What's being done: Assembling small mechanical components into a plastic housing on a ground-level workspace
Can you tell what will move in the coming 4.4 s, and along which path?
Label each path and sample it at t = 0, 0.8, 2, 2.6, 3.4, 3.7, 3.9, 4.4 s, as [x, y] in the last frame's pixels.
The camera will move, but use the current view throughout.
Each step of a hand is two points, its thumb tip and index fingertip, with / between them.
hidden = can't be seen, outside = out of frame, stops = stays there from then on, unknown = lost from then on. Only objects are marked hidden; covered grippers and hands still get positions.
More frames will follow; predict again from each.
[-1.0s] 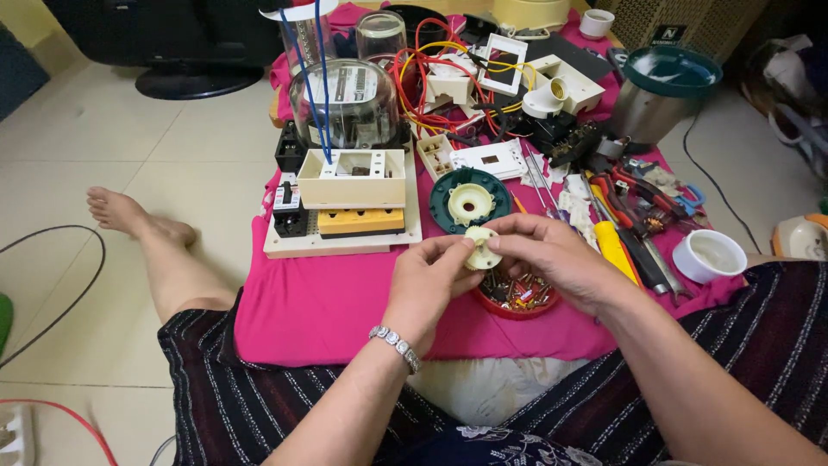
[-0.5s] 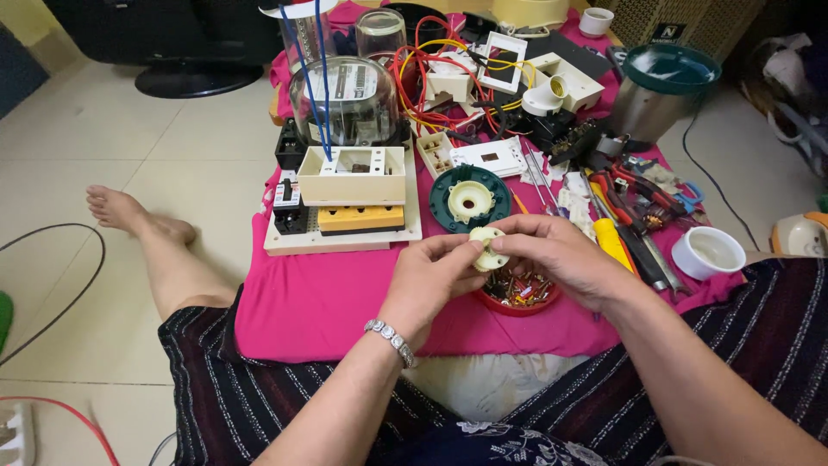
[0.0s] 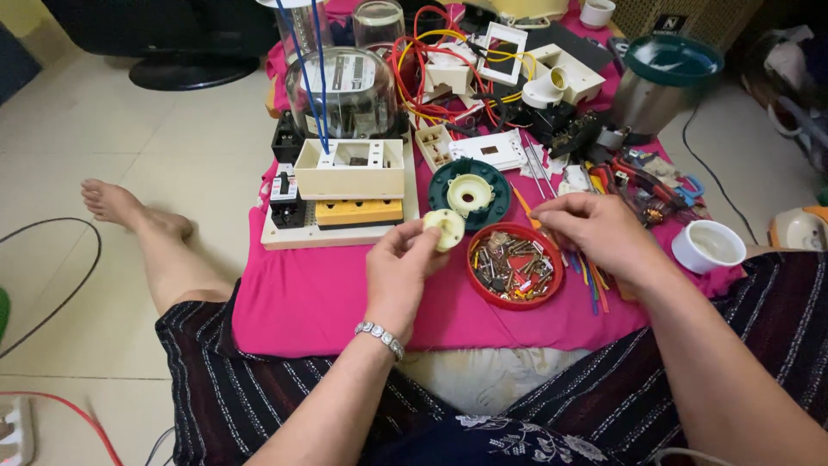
small cream plastic disc: [444, 229] [451, 243] [448, 242] [451, 244] stops
small metal screw: hidden hidden [518, 238] [462, 228] [464, 233] [463, 234] [464, 234] hidden
left hand: [435, 231]/[426, 226] [447, 248]/[438, 236] [443, 247]/[436, 236] [446, 247]/[439, 236] stops
right hand: [542, 220]/[536, 214] [532, 264]/[522, 259] [532, 248]/[526, 242] [469, 237]/[468, 226] stops

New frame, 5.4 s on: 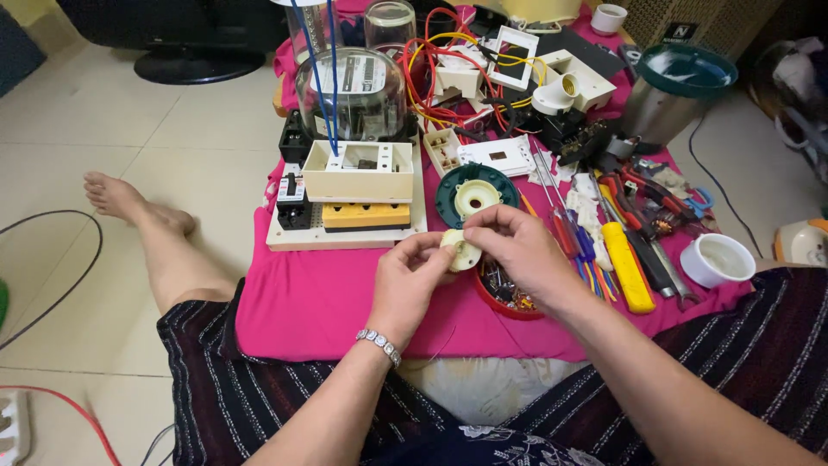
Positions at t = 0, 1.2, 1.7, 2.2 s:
small cream plastic disc: [461, 250] [483, 245] [491, 245] [483, 269]
left hand: [452, 249]/[447, 239] [480, 250]/[470, 243] [487, 249]/[475, 244] [475, 244]/[469, 245]
right hand: [466, 238]/[464, 227] [477, 223]/[476, 210] [484, 224]/[479, 205] [474, 246]/[468, 227]

